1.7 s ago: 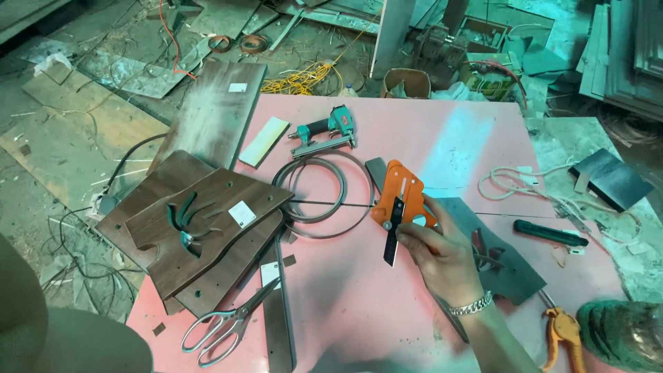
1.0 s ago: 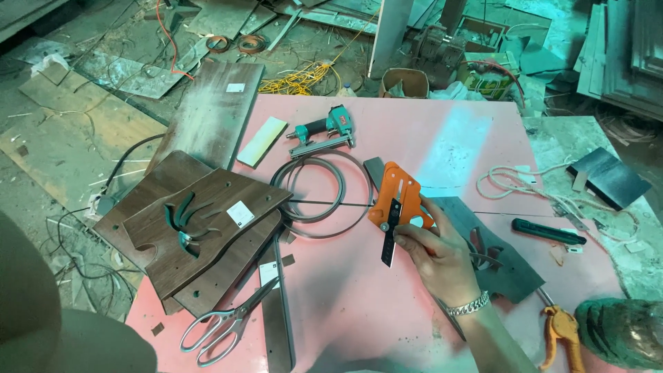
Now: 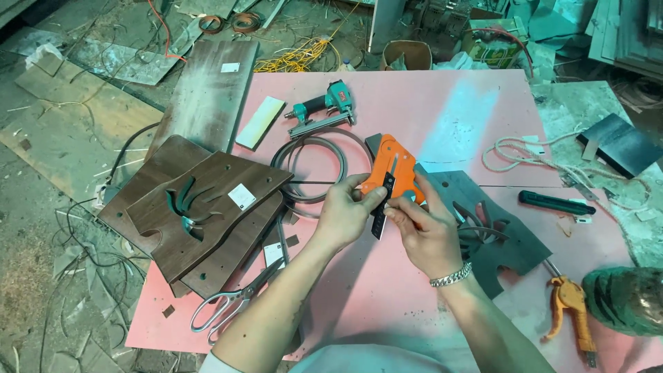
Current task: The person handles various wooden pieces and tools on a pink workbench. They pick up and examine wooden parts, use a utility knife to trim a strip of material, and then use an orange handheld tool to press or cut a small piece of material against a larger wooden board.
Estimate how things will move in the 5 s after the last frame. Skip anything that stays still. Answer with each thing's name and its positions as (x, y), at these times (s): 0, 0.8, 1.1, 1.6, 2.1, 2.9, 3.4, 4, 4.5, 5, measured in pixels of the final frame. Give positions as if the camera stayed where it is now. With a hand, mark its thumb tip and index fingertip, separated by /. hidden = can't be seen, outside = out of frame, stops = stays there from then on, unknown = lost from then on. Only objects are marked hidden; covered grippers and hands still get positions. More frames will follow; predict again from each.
orange plastic edge trimmer: (393, 174) (376, 181) (377, 177) (384, 179) (393, 183) (395, 185) (392, 244) (389, 285) (360, 284) (353, 282)
black utility blade: (382, 207) (364, 198) (366, 196) (374, 197) (385, 202) (385, 203) (397, 261) (403, 265) (391, 294) (369, 275)
left hand: (381, 192)/(369, 180) (353, 179)/(348, 172) (355, 178)/(352, 169) (363, 177)/(362, 168) (383, 185)/(371, 174) (383, 186)/(371, 173) (363, 262)/(389, 226) (366, 279)/(364, 264) (366, 283)/(346, 274) (349, 264)/(360, 286)
right hand: (389, 208)/(390, 200) (396, 201)/(415, 165) (397, 202)/(412, 163) (395, 208)/(401, 173) (408, 212)/(416, 180) (412, 211)/(418, 182) (422, 234)/(409, 222) (421, 256)/(412, 253) (412, 291)/(401, 302) (371, 276)/(362, 281)

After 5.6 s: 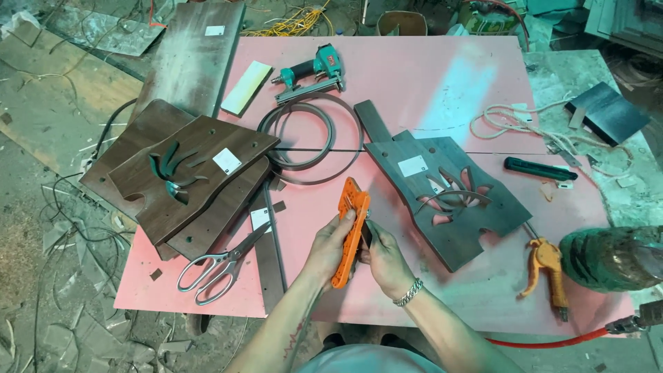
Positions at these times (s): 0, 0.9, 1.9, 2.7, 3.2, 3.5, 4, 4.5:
orange plastic edge trimmer: (353, 220) (363, 209) (263, 366) outside (271, 368) (267, 362) (263, 365) (265, 358)
black utility blade: (367, 232) (379, 206) (280, 346) (302, 358) (282, 340) (278, 335) (276, 336) (279, 331)
dark wooden board with lotus cutout: (450, 197) (450, 197) (394, 292) (388, 296) (392, 297) (386, 295) stops
short curved edge-banding strip: (454, 193) (517, 150) (518, 166) hidden hidden hidden hidden hidden
left hand: (353, 213)/(361, 221) (369, 200)/(368, 207) (277, 363)/(266, 357) outside (282, 354)/outside (277, 352)/outside (274, 355)/outside (277, 351)/outside
right hand: (365, 223)/(362, 244) (494, 144)/(490, 158) (395, 247)/(403, 244) (371, 271)/(360, 249) (359, 312)/(332, 291) (358, 314)/(328, 294) stops

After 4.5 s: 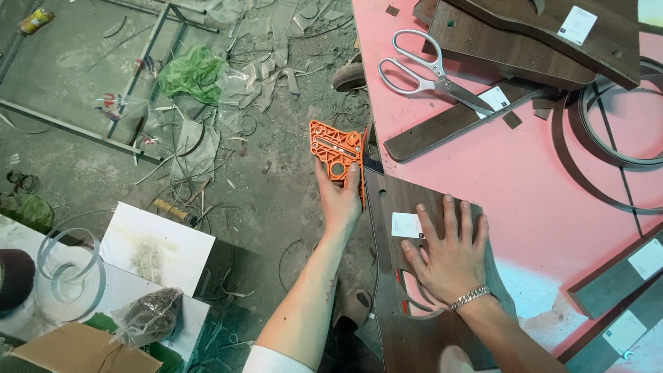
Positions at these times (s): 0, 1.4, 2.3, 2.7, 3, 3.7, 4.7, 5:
left hand: (352, 165)/(315, 160) (351, 167)/(314, 163) (354, 171)/(315, 167) (355, 172)/(316, 166) (355, 172)/(316, 167) (355, 172)/(317, 165) (356, 170)/(346, 175) (359, 170)/(348, 175)
right hand: (405, 246)/(419, 207) (404, 246)/(419, 207) (406, 242)/(421, 203) (406, 242)/(422, 203) (407, 242)/(421, 203) (407, 242)/(420, 204) (404, 364)/(401, 313) outside/(397, 314)

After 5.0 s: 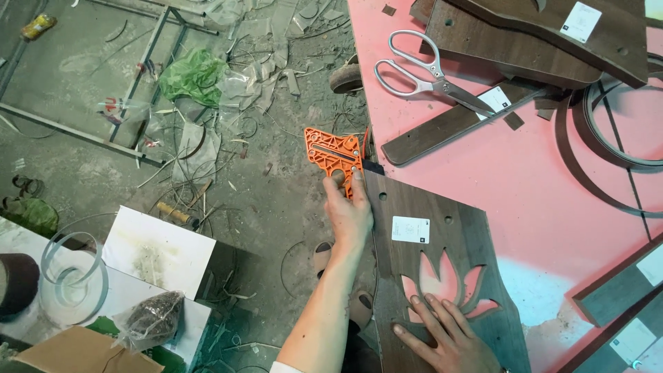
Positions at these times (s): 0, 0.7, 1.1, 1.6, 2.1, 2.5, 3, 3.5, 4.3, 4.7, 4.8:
orange plastic edge trimmer: (338, 159) (335, 160) (335, 161) (338, 160) (344, 132) (477, 155) (580, 180) (625, 273) (583, 248) (550, 222) (545, 223)
black utility blade: (368, 166) (366, 168) (366, 168) (368, 168) (378, 150) (480, 178) (523, 219) (619, 306) (611, 283) (547, 245) (529, 234)
left hand: (355, 175)/(345, 180) (354, 178)/(344, 184) (354, 179)/(345, 185) (354, 177)/(345, 184) (357, 159)/(348, 159) (469, 190)/(450, 171) (568, 201)/(521, 191) outside/(659, 196) (508, 264)/(564, 247) (501, 224)/(515, 211) (495, 213)/(506, 203)
right hand: outside/(394, 324) outside/(393, 322) (403, 367)/(394, 323) (405, 358)/(397, 323) outside/(399, 322) (479, 190)/(473, 196) (535, 222)/(505, 237) (613, 325)/(580, 333) (622, 328)/(645, 336) (541, 246)/(514, 258) (526, 236)/(499, 252)

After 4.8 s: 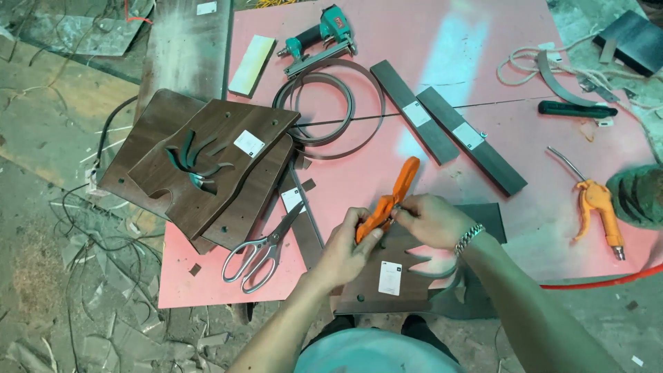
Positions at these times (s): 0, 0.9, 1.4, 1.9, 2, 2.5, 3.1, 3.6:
orange plastic edge trimmer: (386, 205) (357, 212) (369, 224) (345, 225) (352, 232) (339, 189) (332, 197) (332, 197)
black utility blade: (394, 213) (369, 221) (376, 236) (362, 232) (364, 242) (420, 254) (445, 266) (462, 228)
dark wooden board with lotus cutout: (431, 262) (431, 262) (431, 262) (431, 262) (431, 262) (431, 262) (425, 268) (446, 274)
left hand: (378, 235)/(370, 224) (344, 228)/(345, 218) (353, 251)/(353, 239) (336, 238)/(337, 227) (338, 242)/(340, 233) (347, 203)/(338, 193) (431, 276)/(431, 288) (447, 242)/(453, 249)
right hand: (395, 215)/(405, 231) (382, 233)/(391, 241) (366, 244)/(370, 265) (375, 229)/(383, 229) (378, 224)/(388, 225) (446, 240)/(437, 233) (515, 308)/(514, 308) (537, 295)/(531, 287)

